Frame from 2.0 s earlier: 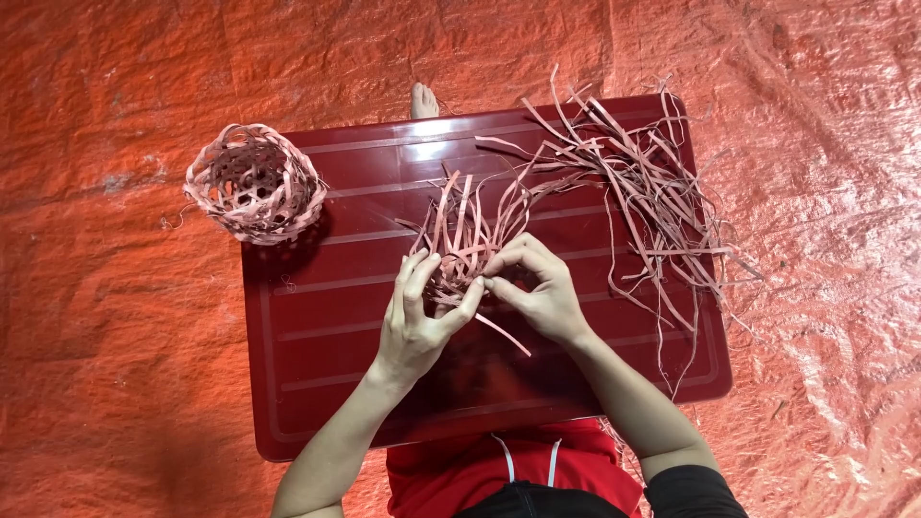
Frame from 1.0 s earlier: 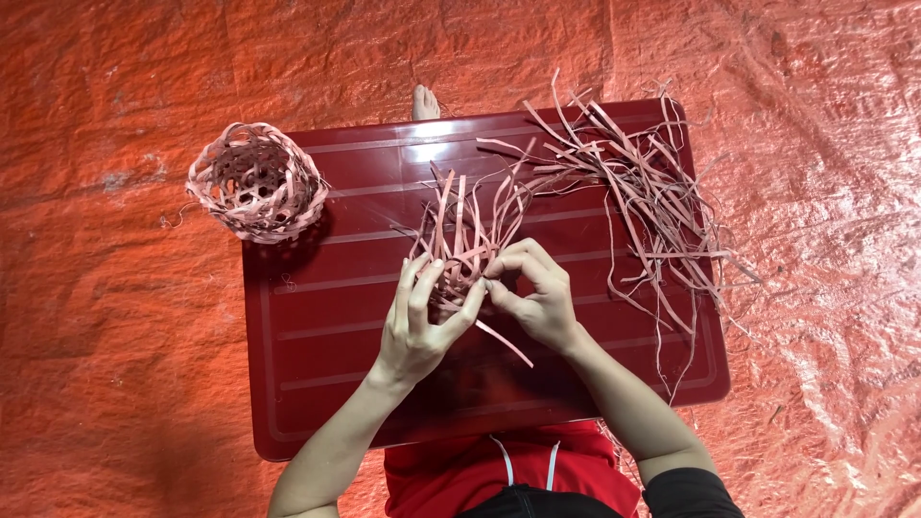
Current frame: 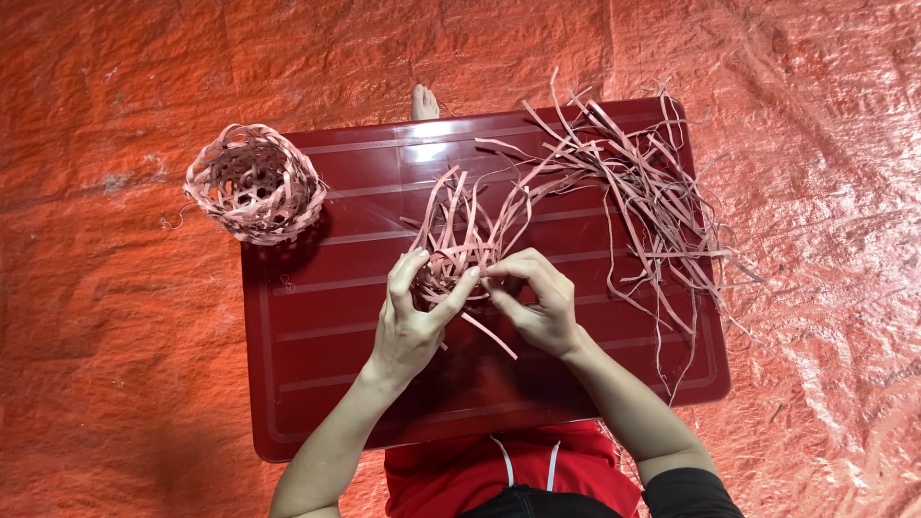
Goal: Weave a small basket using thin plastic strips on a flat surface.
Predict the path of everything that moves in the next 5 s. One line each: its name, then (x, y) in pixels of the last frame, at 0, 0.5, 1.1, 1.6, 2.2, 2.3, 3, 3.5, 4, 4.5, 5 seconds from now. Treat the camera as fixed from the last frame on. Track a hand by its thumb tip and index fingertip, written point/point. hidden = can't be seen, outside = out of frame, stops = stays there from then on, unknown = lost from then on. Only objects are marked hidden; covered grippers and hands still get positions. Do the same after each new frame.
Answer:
left hand: (439, 287)/(478, 273) (442, 291)/(479, 273) (448, 292)/(480, 275) (439, 288)/(460, 264) (437, 290)/(449, 269) (442, 289)/(449, 269) (446, 298)/(454, 271) (451, 299)/(452, 259) (445, 299)/(452, 263) (468, 343)/(437, 246) (442, 287)/(434, 274)
right hand: (486, 278)/(487, 272) (480, 287)/(482, 241) (482, 286)/(475, 251) (476, 285)/(476, 260) (483, 281)/(479, 265) (481, 282)/(481, 262) (478, 288)/(474, 268) (478, 284)/(475, 264) (479, 283)/(476, 261) (484, 279)/(485, 252) (488, 275)/(487, 252)

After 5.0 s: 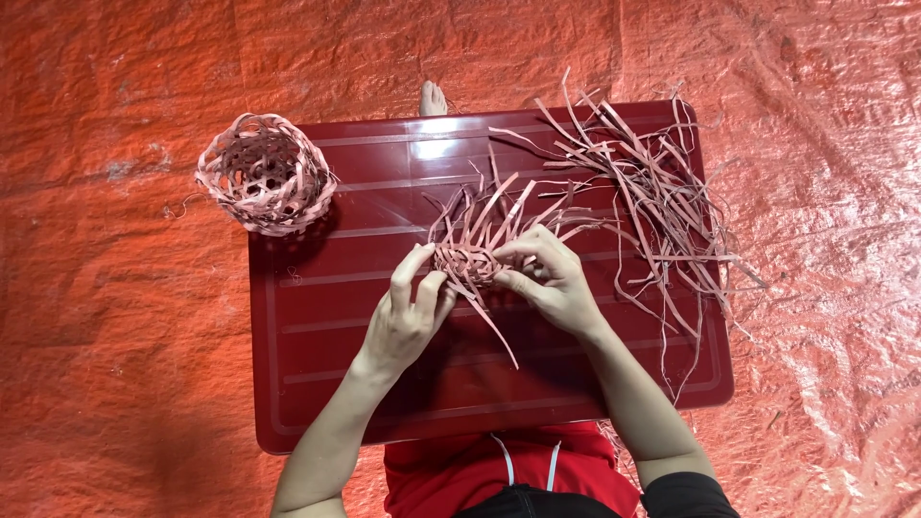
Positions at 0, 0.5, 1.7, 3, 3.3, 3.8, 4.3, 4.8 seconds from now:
partly woven pink basket with loose strip ends: (471, 262) (478, 266) (482, 270) (492, 267) (496, 268) (487, 268) (483, 278) (470, 268)
left hand: (448, 285)/(441, 273) (456, 293)/(451, 289) (474, 313)/(462, 313) (473, 326)/(462, 334) (473, 327)/(462, 335) (427, 373)/(431, 284) (474, 325)/(480, 275) (447, 309)/(450, 259)
right hand: (496, 275)/(496, 251) (491, 283)/(506, 249) (497, 286)/(511, 251) (490, 286)/(520, 261) (490, 289)/(512, 252) (483, 298)/(509, 249) (480, 310)/(505, 251) (498, 283)/(550, 234)

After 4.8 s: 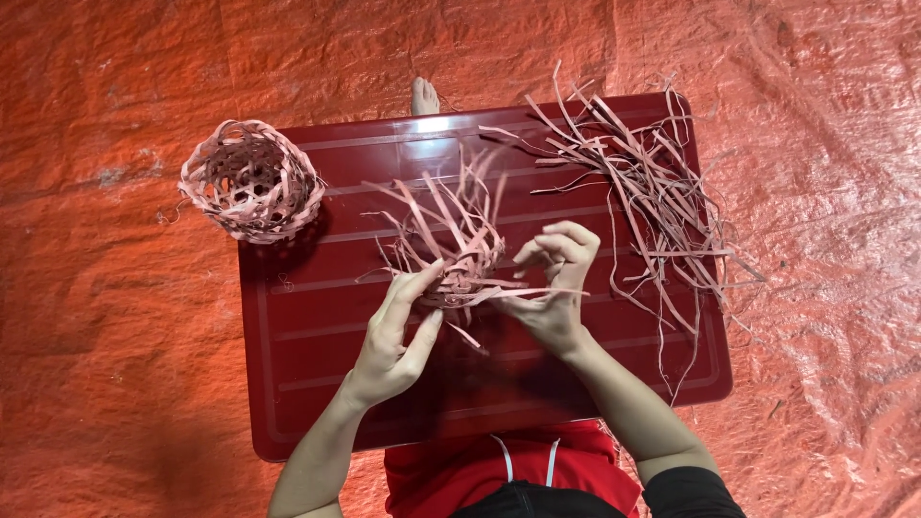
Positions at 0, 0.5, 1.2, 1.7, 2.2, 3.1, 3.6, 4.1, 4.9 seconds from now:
partly woven pink basket with loose strip ends: (459, 270) (458, 273) (460, 272) (452, 274) (453, 276) (443, 269) (465, 271) (443, 268) (445, 296)
left hand: (438, 313)/(438, 263) (445, 316)/(436, 267) (446, 309)/(442, 267) (440, 310)/(436, 268) (443, 308)/(436, 263) (463, 335)/(472, 321) (472, 342)/(492, 333) (471, 318)/(455, 289) (429, 299)/(438, 290)
right hand: (489, 285)/(540, 234) (457, 317)/(458, 327) (452, 333)/(462, 336) (455, 322)/(460, 319) (448, 334)/(457, 337) (490, 365)/(485, 351) (512, 304)/(511, 233) (482, 288)/(482, 258) (464, 318)/(457, 288)

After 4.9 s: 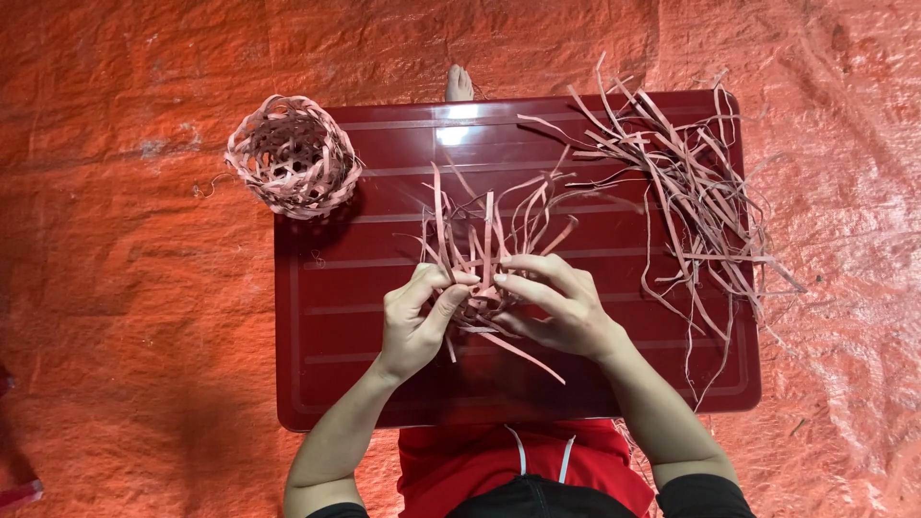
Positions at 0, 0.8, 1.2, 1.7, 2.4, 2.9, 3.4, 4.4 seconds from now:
partly woven pink basket with loose strip ends: (479, 285) (489, 274) (484, 266) (488, 265) (483, 279) (484, 283) (488, 276) (504, 285)
left hand: (463, 287)/(472, 279) (487, 310)/(504, 274) (493, 312)/(513, 297) (498, 312)/(516, 297) (490, 313)/(498, 285) (490, 323)/(502, 289) (493, 300)/(480, 288) (501, 342)/(494, 269)
right hand: (497, 309)/(493, 278) (533, 286)/(531, 264) (529, 292)/(516, 287) (529, 292)/(516, 287) (518, 292)/(509, 269) (515, 306)/(498, 280) (506, 307)/(492, 282) (521, 308)/(515, 266)

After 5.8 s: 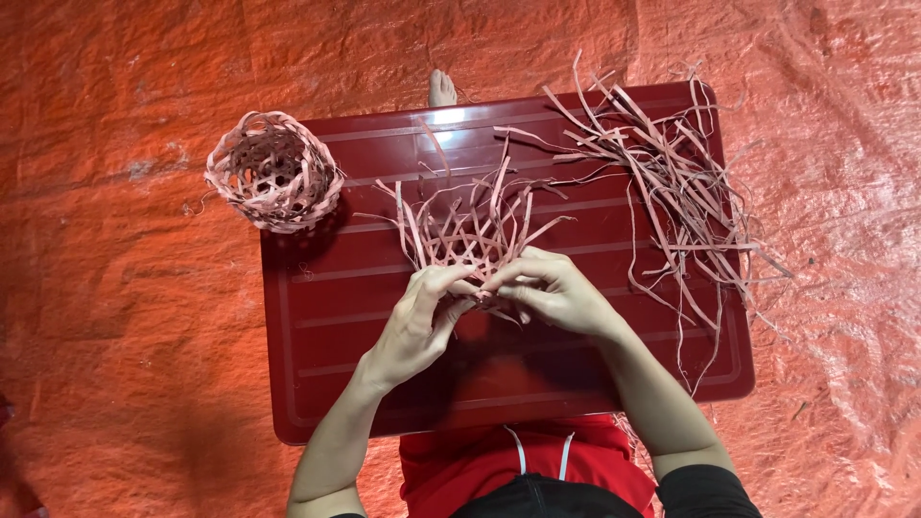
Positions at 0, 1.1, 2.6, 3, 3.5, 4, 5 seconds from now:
partly woven pink basket with loose strip ends: (469, 266) (464, 273) (466, 282) (467, 277) (470, 272) (447, 265) (470, 276)
left hand: (472, 303)/(475, 270) (481, 303)/(513, 283) (495, 305)/(520, 288) (489, 305)/(502, 292) (485, 304)/(480, 262) (471, 290)/(477, 256) (476, 302)/(477, 288)
right hand: (502, 286)/(489, 286) (583, 237)/(473, 262) (577, 238)/(475, 276) (543, 256)/(475, 263) (503, 288)/(484, 291) (494, 295)/(491, 288) (498, 298)/(502, 298)

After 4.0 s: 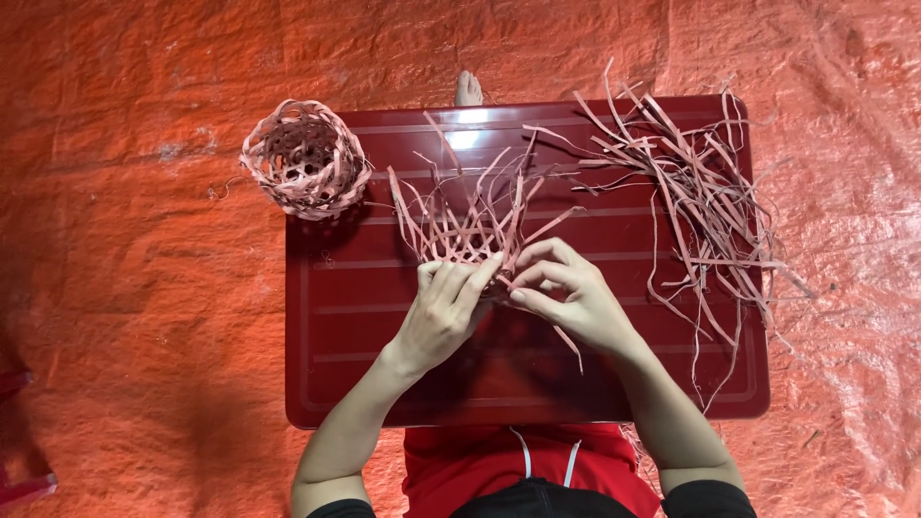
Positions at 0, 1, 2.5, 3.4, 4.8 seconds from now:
partly woven pink basket with loose strip ends: (469, 263) (491, 276) (493, 274) stops
left hand: (490, 290)/(499, 256) (495, 302)/(497, 288) (480, 293)/(489, 270) (473, 286)/(486, 267) (482, 286)/(480, 273)
right hand: (513, 296)/(511, 289) (517, 300)/(521, 300) (507, 294)/(510, 306) (516, 297)/(514, 314) (520, 293)/(511, 295)

